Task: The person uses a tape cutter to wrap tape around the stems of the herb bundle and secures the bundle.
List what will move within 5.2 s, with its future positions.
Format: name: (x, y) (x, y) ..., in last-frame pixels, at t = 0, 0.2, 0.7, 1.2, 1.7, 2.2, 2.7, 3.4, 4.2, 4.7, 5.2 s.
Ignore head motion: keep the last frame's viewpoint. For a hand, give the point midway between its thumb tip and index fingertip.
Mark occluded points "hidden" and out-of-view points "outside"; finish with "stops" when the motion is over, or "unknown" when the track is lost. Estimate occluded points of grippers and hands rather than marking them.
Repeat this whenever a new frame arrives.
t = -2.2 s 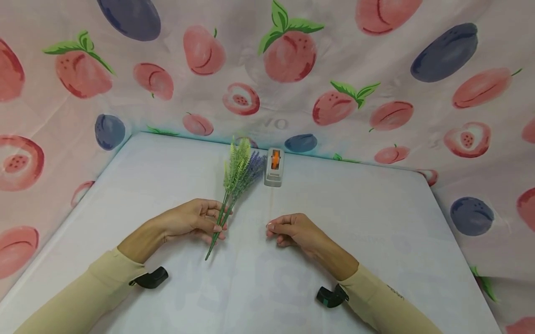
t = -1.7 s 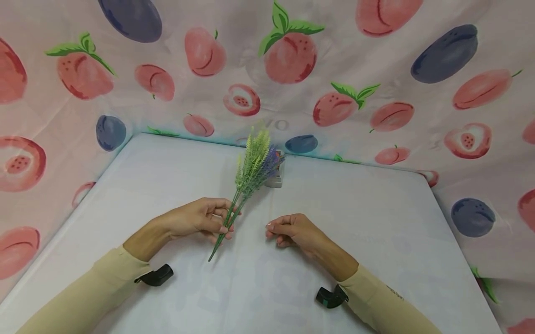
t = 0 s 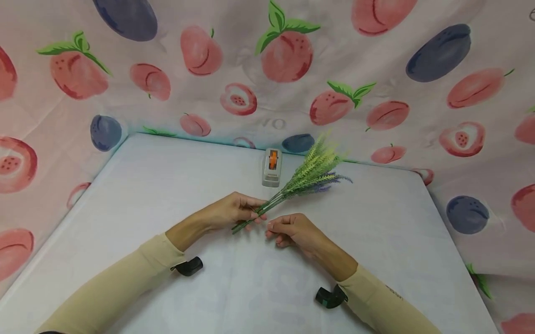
green and purple artificial lavender bundle: (298, 184) (301, 192) (303, 201) (306, 208) (308, 209) (314, 207) (321, 211) (326, 217) (328, 219) (329, 214) (328, 211)
right hand: (268, 228) (269, 228) (269, 228) (267, 228) (269, 222) (272, 214) (277, 217) (281, 217) (283, 215) (283, 211) (282, 207)

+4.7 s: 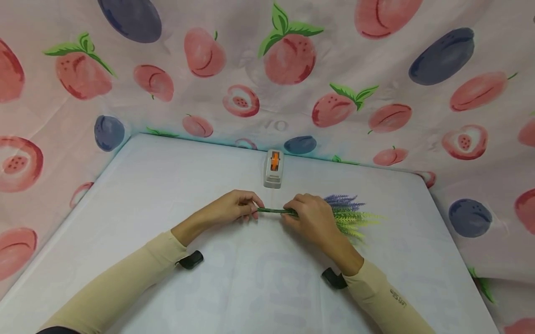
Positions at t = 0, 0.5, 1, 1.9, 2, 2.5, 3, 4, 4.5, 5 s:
green and purple artificial lavender bundle: (331, 215) (330, 213) (328, 210) (331, 210) (331, 209) (330, 208) (330, 204) (327, 196) stops
left hand: (261, 209) (260, 208) (262, 207) (261, 205) (260, 205) (260, 201) (258, 199) (260, 198) (258, 196) (260, 191)
right hand: (285, 212) (284, 208) (285, 209) (285, 202) (285, 201) (287, 204) (286, 203) (285, 198) (286, 197) (286, 192)

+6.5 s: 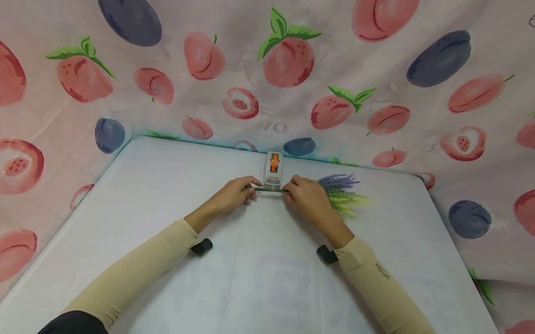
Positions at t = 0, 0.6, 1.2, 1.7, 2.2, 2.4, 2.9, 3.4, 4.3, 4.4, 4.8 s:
left hand: (260, 188) (260, 188) (257, 185) (264, 178) stops
right hand: (286, 192) (284, 189) (284, 187) (283, 181) stops

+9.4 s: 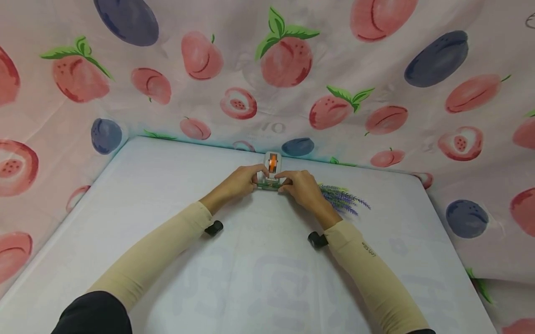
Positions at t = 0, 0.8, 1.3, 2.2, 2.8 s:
green and purple artificial lavender bundle: (323, 195) (323, 196) (323, 195) (324, 196) (310, 194)
left hand: (263, 180) (263, 181) (263, 181) (257, 181) (246, 186)
right hand: (278, 183) (278, 183) (278, 184) (280, 193) (282, 195)

